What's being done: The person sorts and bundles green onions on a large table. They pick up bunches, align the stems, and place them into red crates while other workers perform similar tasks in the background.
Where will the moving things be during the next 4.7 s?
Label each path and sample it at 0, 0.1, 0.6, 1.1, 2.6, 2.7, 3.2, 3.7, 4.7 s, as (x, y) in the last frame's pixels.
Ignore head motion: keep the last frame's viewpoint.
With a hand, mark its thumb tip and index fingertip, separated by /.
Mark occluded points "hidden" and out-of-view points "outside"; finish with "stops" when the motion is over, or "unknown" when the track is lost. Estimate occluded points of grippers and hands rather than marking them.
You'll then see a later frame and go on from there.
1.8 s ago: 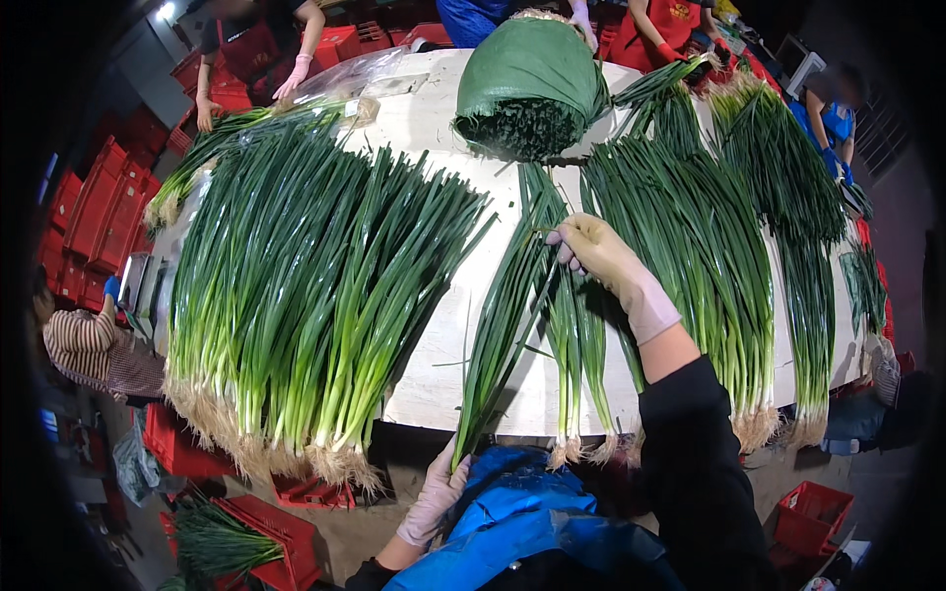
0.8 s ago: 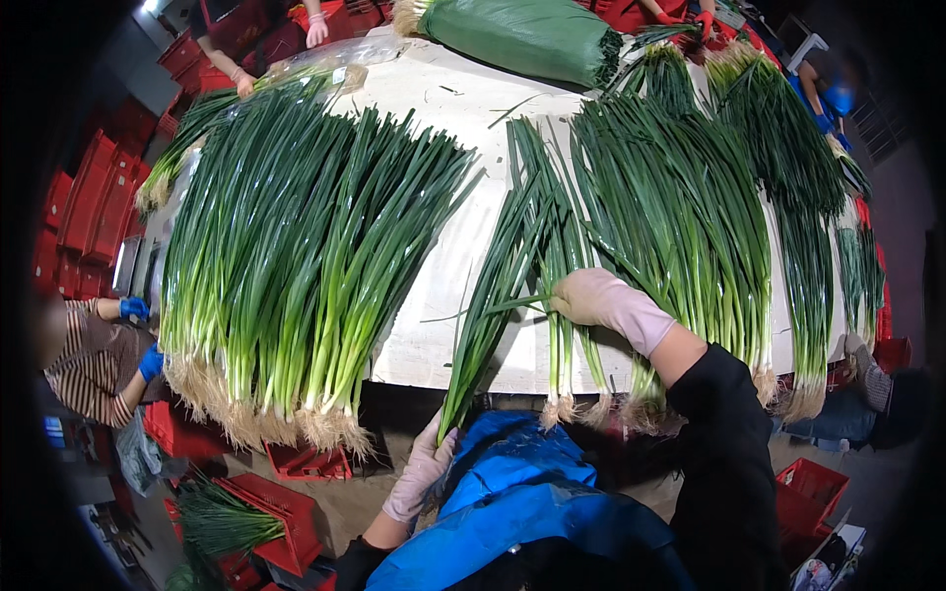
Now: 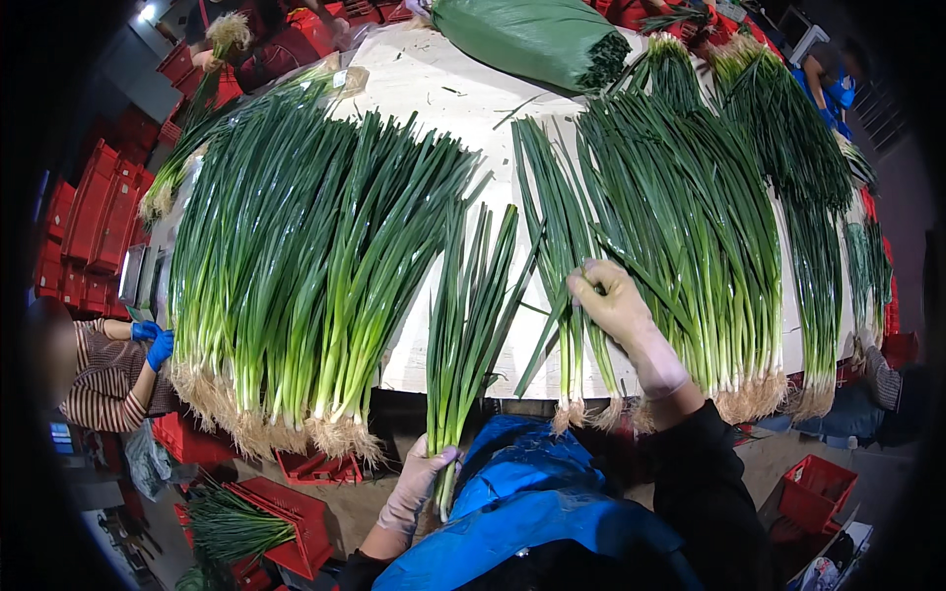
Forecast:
small bunch of green onions: (463, 347) (464, 344) (467, 345) (470, 345) (472, 345) (472, 345) (471, 345) (474, 346) (471, 311)
torn green onion leaf: (538, 352) (533, 348) (538, 343) (549, 376) hidden hidden hidden hidden hidden
left hand: (454, 450)/(452, 440) (455, 449)/(452, 440) (465, 448)/(466, 442) (466, 450)/(464, 441) (470, 445)/(471, 437) (469, 445)/(471, 437) (465, 442)/(472, 433) (460, 438)/(470, 437) (460, 429)/(478, 407)
right hand: (575, 283)/(578, 289) (574, 265)/(582, 283) (487, 263)/(494, 250) (589, 319)/(583, 315) (493, 249)/(498, 265) (494, 251)/(505, 267) (497, 256)/(502, 273) (543, 222)/(550, 221) (455, 292)/(477, 283)

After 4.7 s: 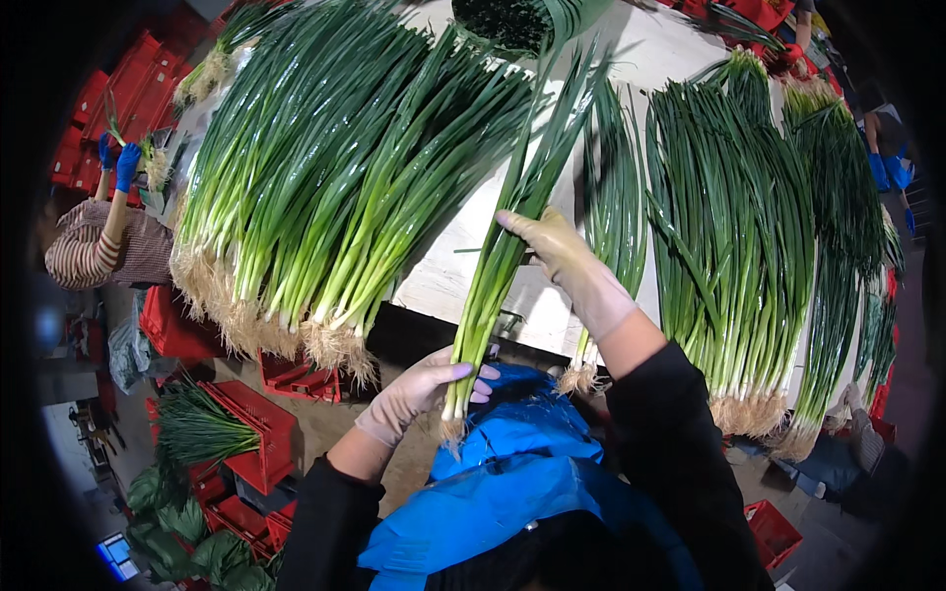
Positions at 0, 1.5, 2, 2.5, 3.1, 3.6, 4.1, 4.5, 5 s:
small bunch of green onions: (510, 244) (507, 248) (508, 239) (521, 240) (525, 245) (538, 240) (529, 221) (530, 236) (363, 157)
left hand: (469, 363)/(490, 347) (475, 367)/(486, 346) (487, 340)/(488, 317) (497, 342)/(503, 322) (513, 330)/(524, 326) (521, 319)/(536, 320) (504, 313)/(515, 313) (474, 362)/(473, 336) (337, 325)/(318, 284)
right hand: (499, 220)/(519, 219) (506, 281)/(497, 272) (523, 262)/(538, 242) (495, 297)/(493, 309) (503, 379)/(504, 383) (546, 375)/(552, 370) (563, 429)/(567, 427) (526, 294)/(530, 277) (378, 178)/(413, 155)

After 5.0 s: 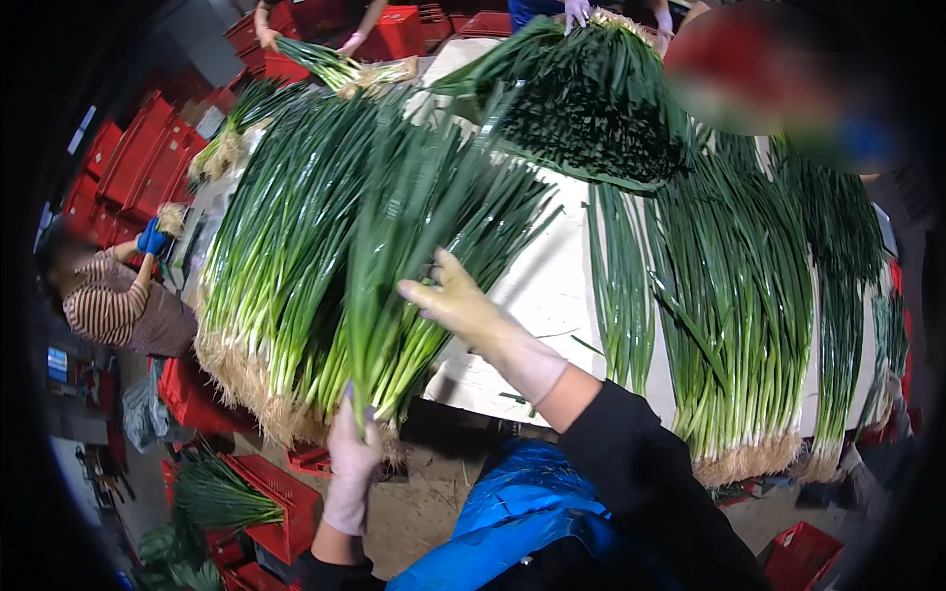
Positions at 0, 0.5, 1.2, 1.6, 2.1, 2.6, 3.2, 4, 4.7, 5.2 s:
small bunch of green onions: (624, 303) (624, 303) (624, 303) (616, 325) (592, 333) (579, 348) (568, 355) (536, 360) stops
left hand: (371, 422)/(351, 385) (368, 381)/(339, 337) (531, 412)/(537, 378) (594, 404)/(582, 376) (555, 401)/(568, 393) (560, 432)/(564, 419) (540, 450)/(548, 439) (497, 473)/(507, 462) stops
right hand: (404, 294)/(431, 263) (624, 398)/(649, 370) (617, 407)/(641, 380) (598, 409)/(614, 379) (583, 418)/(581, 390) (567, 430)/(563, 413) (522, 470)/(533, 462) (597, 337)/(598, 332) (612, 306)/(609, 316) (634, 256)/(639, 241)

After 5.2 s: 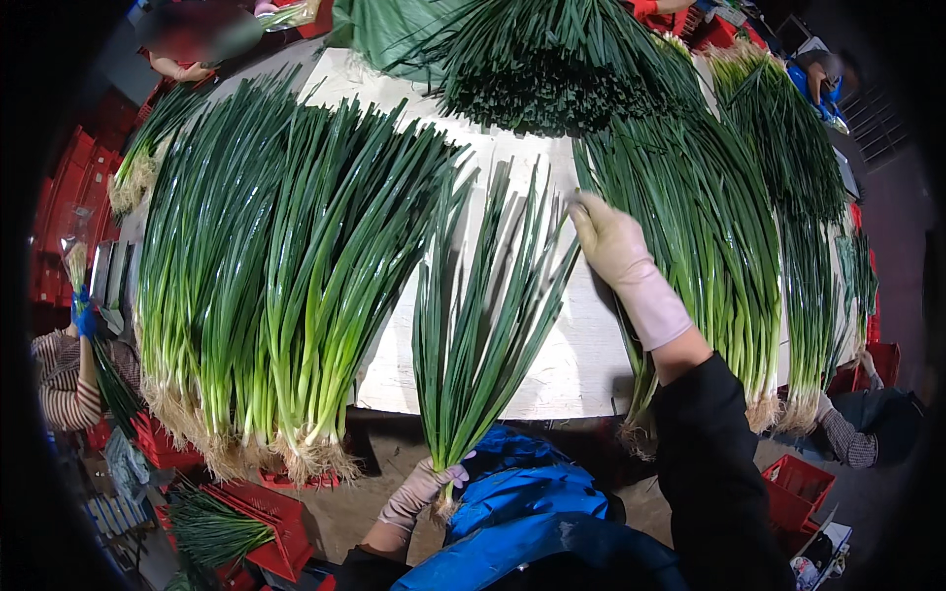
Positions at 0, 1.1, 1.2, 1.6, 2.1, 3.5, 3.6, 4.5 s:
left hand: (459, 470)/(468, 457) (463, 469)/(468, 467) (464, 470)/(469, 468) (465, 470)/(470, 468) (466, 473)/(469, 470) (455, 456)/(407, 419) (453, 456)/(407, 419) (451, 461)/(420, 420)
right hand: (570, 217)/(575, 199) (472, 215)/(482, 220) (457, 246)/(470, 251) (494, 232)/(485, 221) (446, 303)/(442, 303) (538, 341)/(541, 341) (576, 277)/(577, 273) (625, 179)/(619, 176)

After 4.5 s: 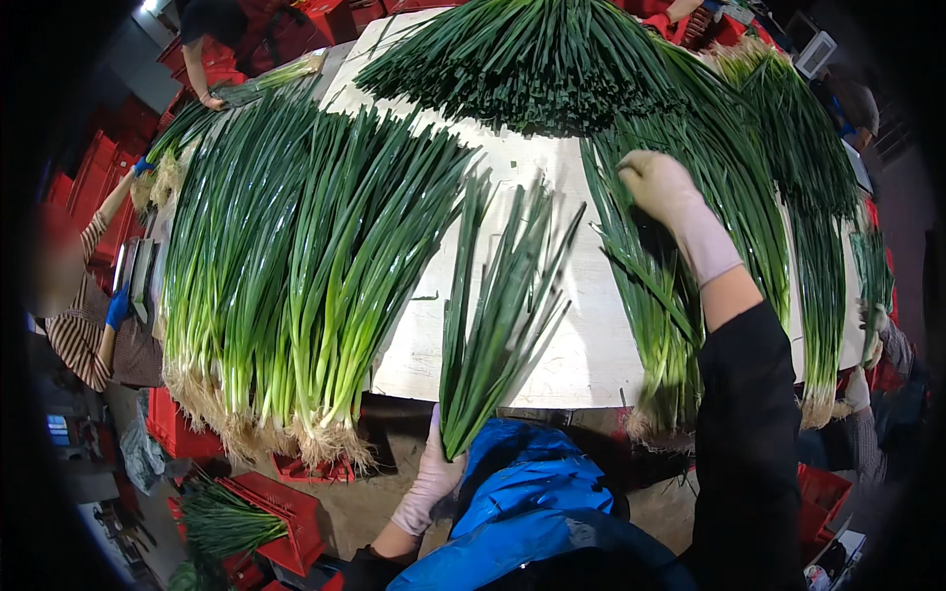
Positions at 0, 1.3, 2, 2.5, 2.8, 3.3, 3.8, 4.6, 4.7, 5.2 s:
left hand: (463, 450)/(433, 408) (482, 447)/(486, 435) (481, 448)/(485, 438) (476, 449)/(480, 440) (474, 449)/(480, 439) (476, 452)/(482, 445) stops
right hand: (630, 172)/(624, 171) (488, 294)/(515, 275) (490, 249)/(487, 243) (480, 325)/(468, 314) (558, 264)/(543, 258) (495, 208)/(512, 213) (505, 214)/(508, 214) (563, 210)/(558, 203) (563, 211)/(557, 204) (559, 232)/(563, 230)

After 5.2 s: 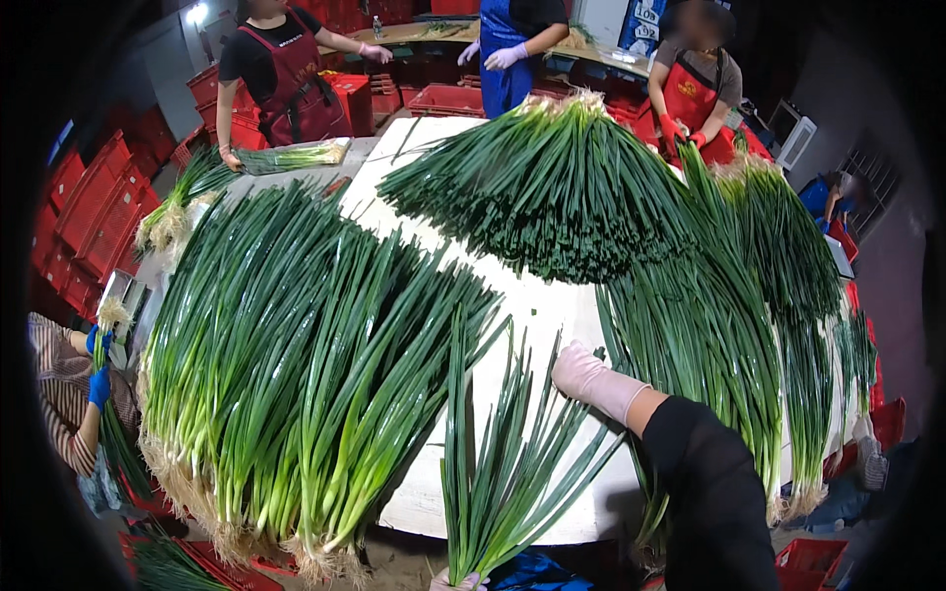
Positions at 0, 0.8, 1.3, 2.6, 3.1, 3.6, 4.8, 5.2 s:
small bunch of green onions: (500, 465) (491, 480) (513, 480) (513, 489) (511, 479) (492, 473) stops
left hand: (479, 579)/(481, 574) (474, 577)/(483, 570) outside/(496, 577) (501, 573)/(526, 557) (502, 576)/(509, 563) (471, 588)/(472, 576) outside/(461, 584) outside/(464, 586)
right hand: (568, 377)/(571, 373) (527, 560)/(511, 549) (492, 557)/(479, 530) (542, 528)/(528, 521) (511, 543)/(500, 539) (491, 527)/(485, 524) (599, 378)/(581, 336) (585, 371)/(576, 364)

